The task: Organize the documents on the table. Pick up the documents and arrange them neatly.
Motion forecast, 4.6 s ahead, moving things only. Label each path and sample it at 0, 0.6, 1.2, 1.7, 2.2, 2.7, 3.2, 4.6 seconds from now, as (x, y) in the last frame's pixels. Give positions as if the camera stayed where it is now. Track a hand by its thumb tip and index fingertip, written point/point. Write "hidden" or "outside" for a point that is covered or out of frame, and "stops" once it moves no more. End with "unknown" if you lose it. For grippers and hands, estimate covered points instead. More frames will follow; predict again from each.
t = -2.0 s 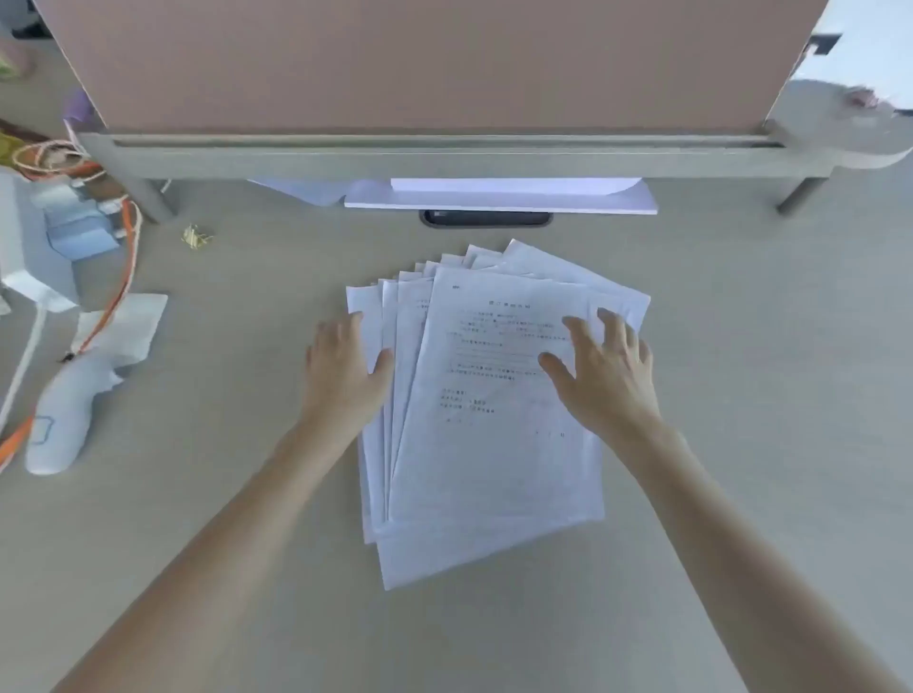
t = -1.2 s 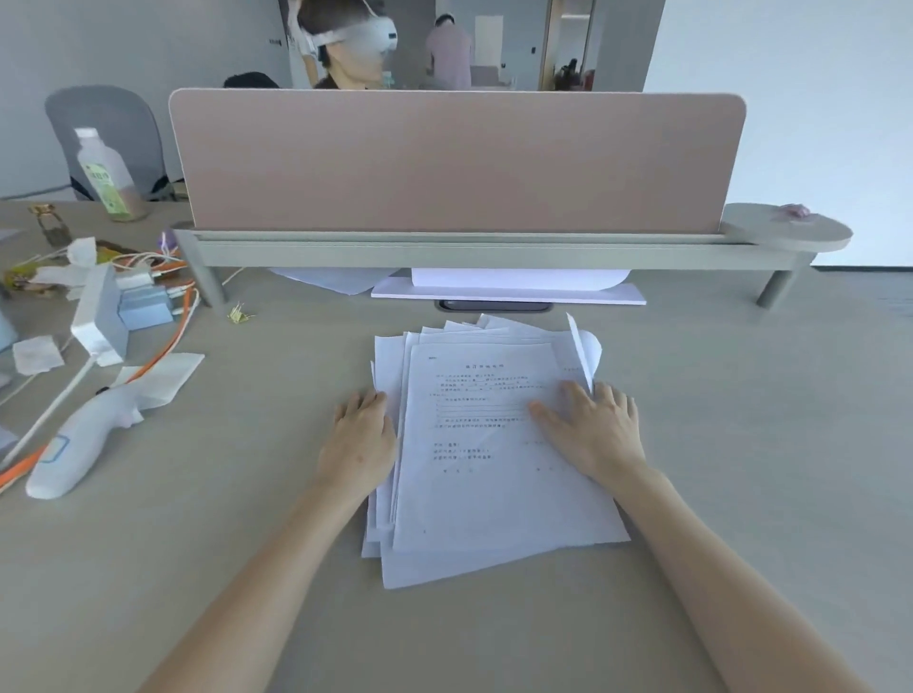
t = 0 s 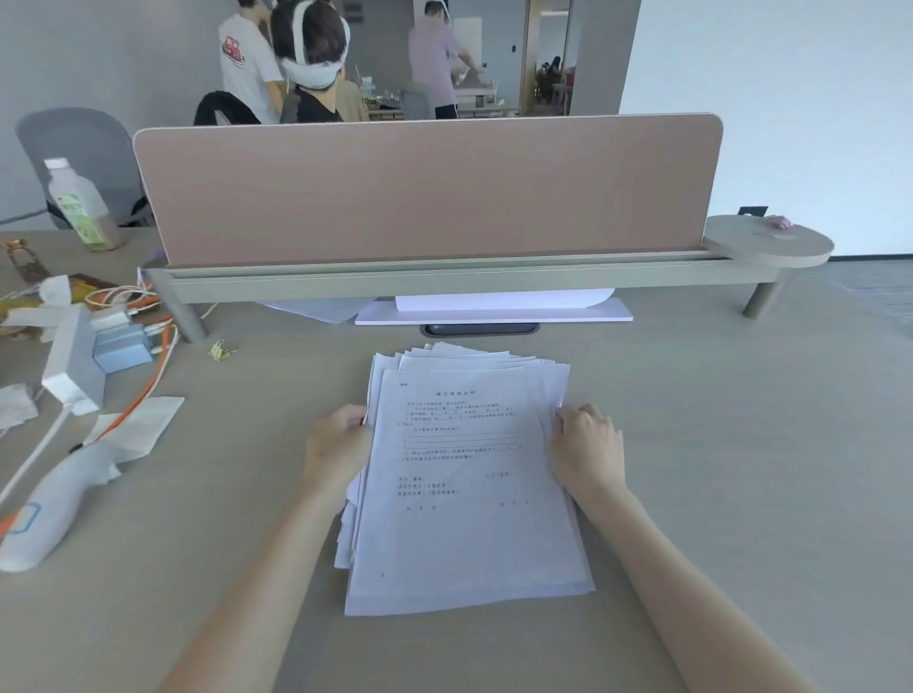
stack of white printed documents: (462, 472) (470, 476) (465, 392) (454, 361) (439, 393) (451, 400) (459, 405) (467, 370)
left hand: (365, 436)/(383, 414) (432, 429)/(415, 413) (401, 380)/(400, 358) (386, 364)/(378, 346) (382, 360)/(376, 331) (394, 358)/(393, 329) (399, 380)/(402, 365) (423, 393)/(420, 387)
right hand: (573, 429)/(564, 447) (554, 429)/(554, 442) (544, 375)/(535, 369) (566, 317)/(561, 296) (643, 184)/(633, 287) (551, 167)/(568, 237) (574, 269)/(565, 269) (541, 375)/(540, 373)

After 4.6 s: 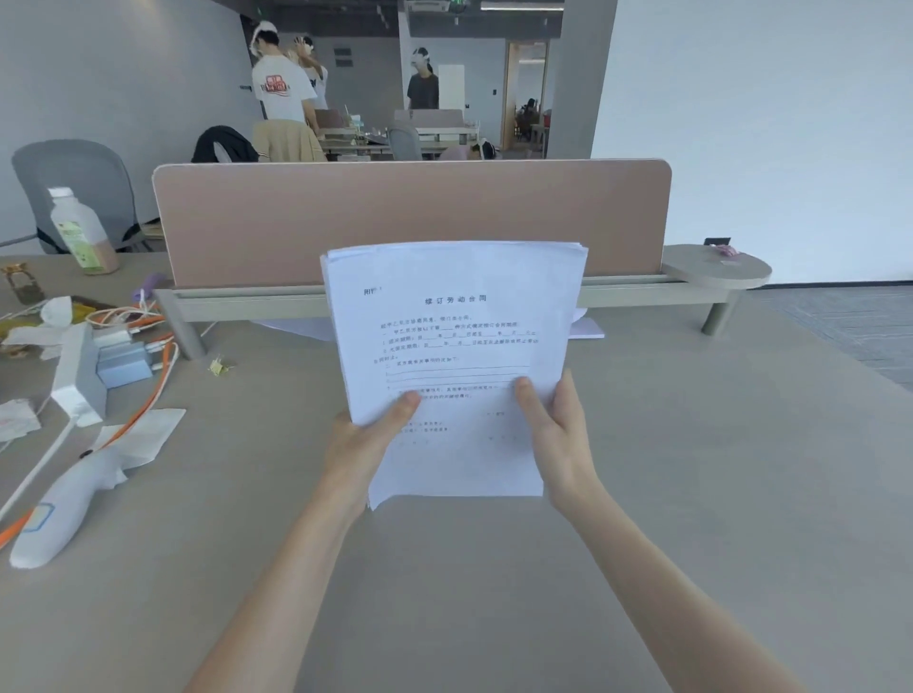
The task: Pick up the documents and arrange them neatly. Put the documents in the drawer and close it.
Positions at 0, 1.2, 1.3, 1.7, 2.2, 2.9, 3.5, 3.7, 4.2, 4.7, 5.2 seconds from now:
stack of white printed documents: (456, 374) (596, 474) (641, 509) (905, 668) outside outside outside outside outside outside outside
left hand: (418, 394)/(415, 389) (519, 471)/(528, 477) (564, 501)/(572, 506) (819, 639)/(746, 613) outside outside outside outside outside outside outside
right hand: (520, 378)/(520, 376) (707, 502)/(690, 506) (761, 544)/(736, 541) outside outside outside outside outside outside unknown

